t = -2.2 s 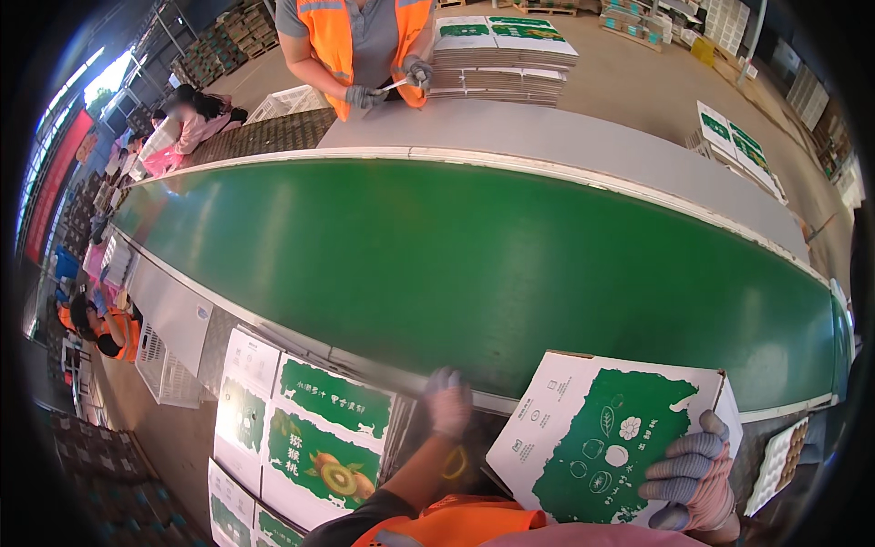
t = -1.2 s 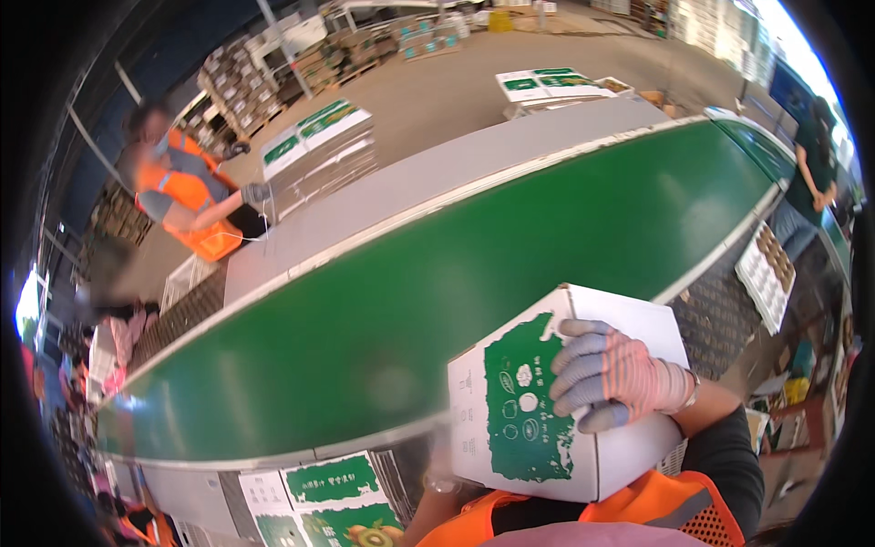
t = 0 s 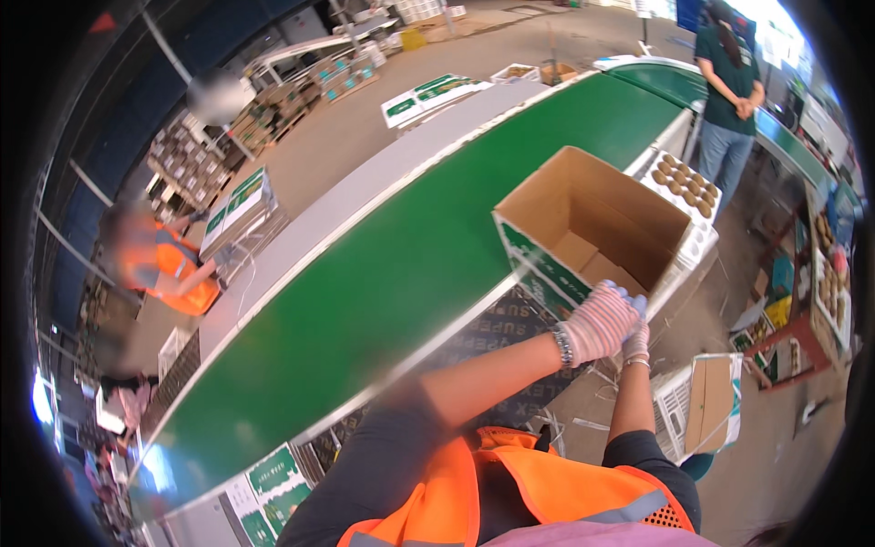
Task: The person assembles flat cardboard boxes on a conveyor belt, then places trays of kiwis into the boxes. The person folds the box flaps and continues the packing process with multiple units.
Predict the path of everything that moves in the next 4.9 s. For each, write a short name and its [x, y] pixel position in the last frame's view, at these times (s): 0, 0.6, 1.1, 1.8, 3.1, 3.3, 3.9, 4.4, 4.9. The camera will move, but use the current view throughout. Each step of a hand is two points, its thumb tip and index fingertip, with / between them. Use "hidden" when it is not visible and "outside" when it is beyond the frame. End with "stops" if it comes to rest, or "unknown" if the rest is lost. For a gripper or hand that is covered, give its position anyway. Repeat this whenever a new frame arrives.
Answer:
white and green kiwi cardboard box: [595, 232] [579, 248] stops
white and green kiwi cardboard box: [271, 499] [271, 499] [271, 499] [285, 534] [370, 357] [373, 356] [353, 390] [337, 395] [369, 388]
left hand: [623, 331]/[630, 306] [360, 421]/[340, 410] outside outside [315, 371]/[310, 339] [284, 372]/[275, 349] [277, 407]/[289, 412] [253, 395]/[253, 383] [353, 406]/[349, 396]
right hand: [638, 306]/[625, 302] [701, 228]/[696, 209] [326, 455]/[314, 442] [298, 456]/[296, 445] [483, 282]/[510, 235] [506, 280]/[535, 246] [412, 324]/[405, 306] [389, 408]/[418, 394] [384, 427]/[385, 407]

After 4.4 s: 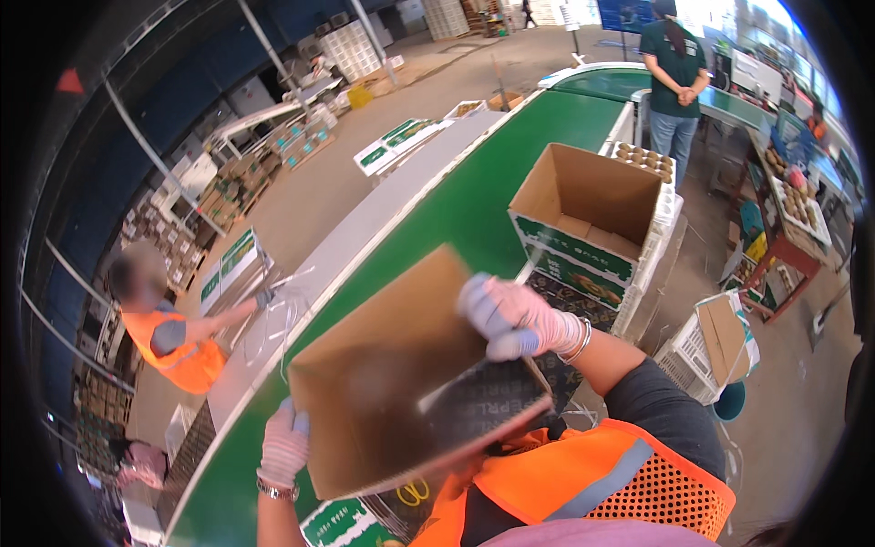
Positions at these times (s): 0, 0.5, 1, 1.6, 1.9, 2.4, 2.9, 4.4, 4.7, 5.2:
white and green kiwi cardboard box: [417, 376] [436, 376] [428, 385] [436, 399] [457, 385] [458, 340] [505, 304] [545, 283] [534, 292] [548, 286]
left hand: [309, 413]/[305, 402] [415, 408]/[407, 401] [409, 486]/[404, 473] [354, 426]/[346, 421] [380, 442]/[394, 432] [382, 392]/[387, 396] [534, 380]/[541, 352] [604, 355]/[608, 308] [593, 361]/[596, 322] [568, 354]/[565, 321]
right hand: [487, 356]/[507, 340] [454, 416]/[449, 398] [458, 419]/[426, 425] [438, 368]/[446, 344] [480, 365]/[455, 337] [558, 293]/[538, 284] [596, 342]/[573, 348] [610, 335]/[600, 346] [657, 277]/[657, 272] [591, 239]/[583, 208]

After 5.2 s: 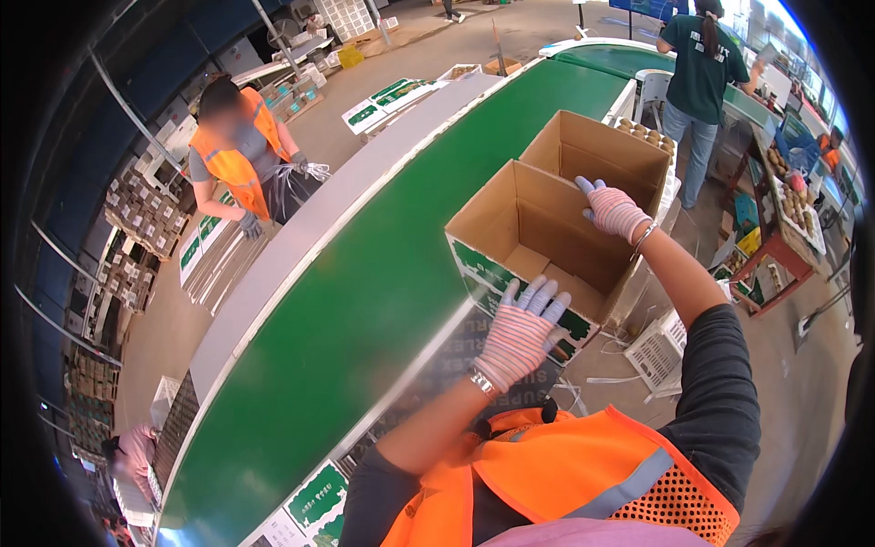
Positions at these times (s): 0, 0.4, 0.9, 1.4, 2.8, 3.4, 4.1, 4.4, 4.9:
white and green kiwi cardboard box: [543, 257] [540, 255] [533, 260] [526, 271] [550, 241] stops
white and green kiwi cardboard box: [308, 510] [308, 510] [308, 510] [308, 510] outside [329, 546] [315, 526] [289, 500] [221, 426]
left hand: [562, 331]/[560, 296] [551, 340]/[552, 299] [536, 340]/[534, 301] [507, 349]/[518, 310] outside [377, 528]/outside [348, 538]/outside outside [207, 496]/[186, 477]
right hand: [589, 212]/[582, 180] [589, 203]/[583, 165] [580, 211]/[569, 170] [568, 219]/[552, 176] [357, 473]/[343, 459] [344, 470]/[341, 457] [320, 419]/[326, 420] [350, 376]/[348, 380] [397, 302]/[401, 293]

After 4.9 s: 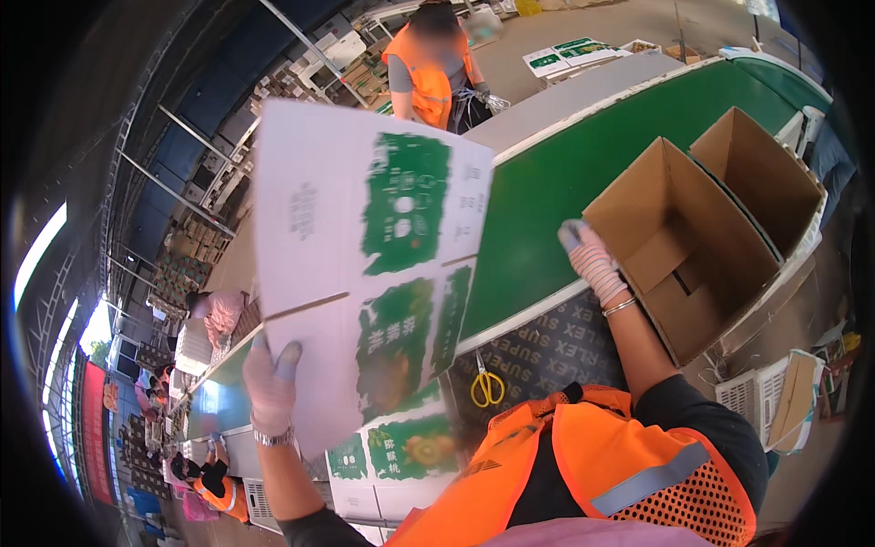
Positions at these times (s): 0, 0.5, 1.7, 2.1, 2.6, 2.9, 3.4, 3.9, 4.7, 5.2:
white and green kiwi cardboard box: [369, 267] [516, 273] [418, 326] [489, 329] [498, 325] [476, 341] [546, 316] [455, 310] [557, 316] [568, 288]
left hand: [299, 341]/[285, 318] [457, 285]/[453, 267] [409, 255]/[383, 271] [520, 281]/[497, 269] [488, 413]/[522, 362] [502, 303]/[469, 283] [521, 344]/[520, 337] [450, 298]/[450, 310] [640, 366]/[636, 356] [503, 365]/[492, 368]
right hand: [559, 233]/[564, 227] [653, 172]/[623, 159] [631, 240]/[631, 237] [596, 280]/[596, 254] [582, 315]/[550, 303] [566, 181]/[547, 152] [619, 264]/[602, 240] [599, 301]/[601, 280] [672, 257]/[663, 242] [650, 301]/[647, 281]

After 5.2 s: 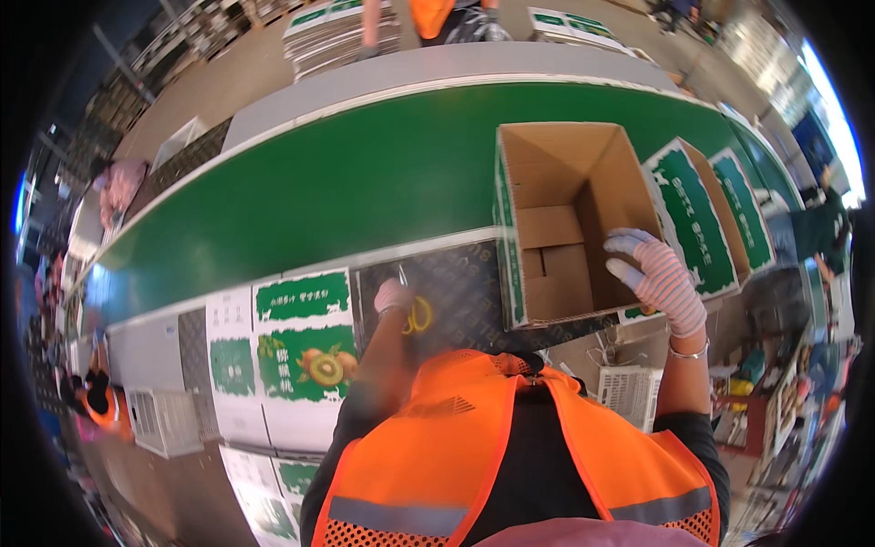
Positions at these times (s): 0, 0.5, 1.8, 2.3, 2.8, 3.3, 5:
white and green kiwi cardboard box: [574, 223] [530, 222] [517, 228] [583, 145] [496, 254] [530, 218] [532, 229]
yellow-handled scissors: [414, 309] [402, 282] [726, 410] [757, 420] [771, 412] [771, 412] hidden
left hand: [412, 289]/[398, 290] [395, 247]/[396, 254] [557, 286]/[549, 271] [558, 234]/[533, 225] [495, 238]/[482, 222] [548, 282]/[547, 271] [491, 286]/[474, 266]
right hand: [614, 266]/[614, 247] [572, 278]/[578, 261] [729, 408]/[718, 404] [753, 426]/[749, 424] [756, 420]/[753, 426] [690, 377]/[681, 372] [522, 117]/[542, 129]

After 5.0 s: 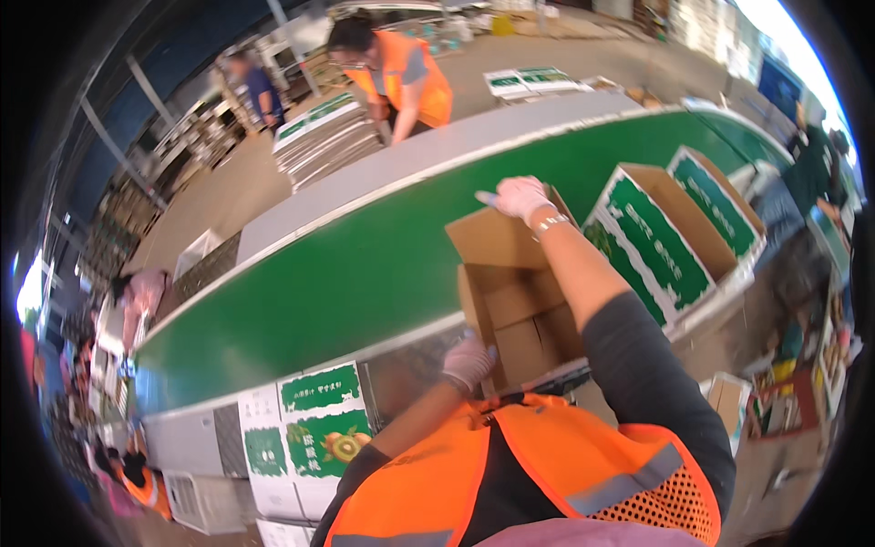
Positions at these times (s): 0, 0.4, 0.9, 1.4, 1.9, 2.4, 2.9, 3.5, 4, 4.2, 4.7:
white and green kiwi cardboard box: [526, 294] [511, 302] [514, 302] [538, 300] [535, 296] [535, 296] [535, 296] [545, 300] [546, 298] [545, 304] [542, 309]
left hand: [490, 355]/[473, 341] [559, 340]/[553, 331] [551, 287]/[544, 274] [459, 189]/[472, 197] [356, 203]/[368, 206] [410, 231]/[404, 238] [479, 246]/[473, 243] [520, 333]/[493, 334] [504, 338]/[489, 338] [499, 342]/[484, 336] [498, 343]/[483, 336]
right hand: [480, 197]/[505, 201] [499, 198]/[520, 196] [508, 202]/[529, 202] [491, 194]/[495, 184] [368, 340]/[363, 327] [388, 267]/[388, 272] [478, 172]/[492, 169] [544, 179]/[569, 194] [539, 207]/[553, 205] [537, 211]/[544, 208] [549, 212]/[549, 207]

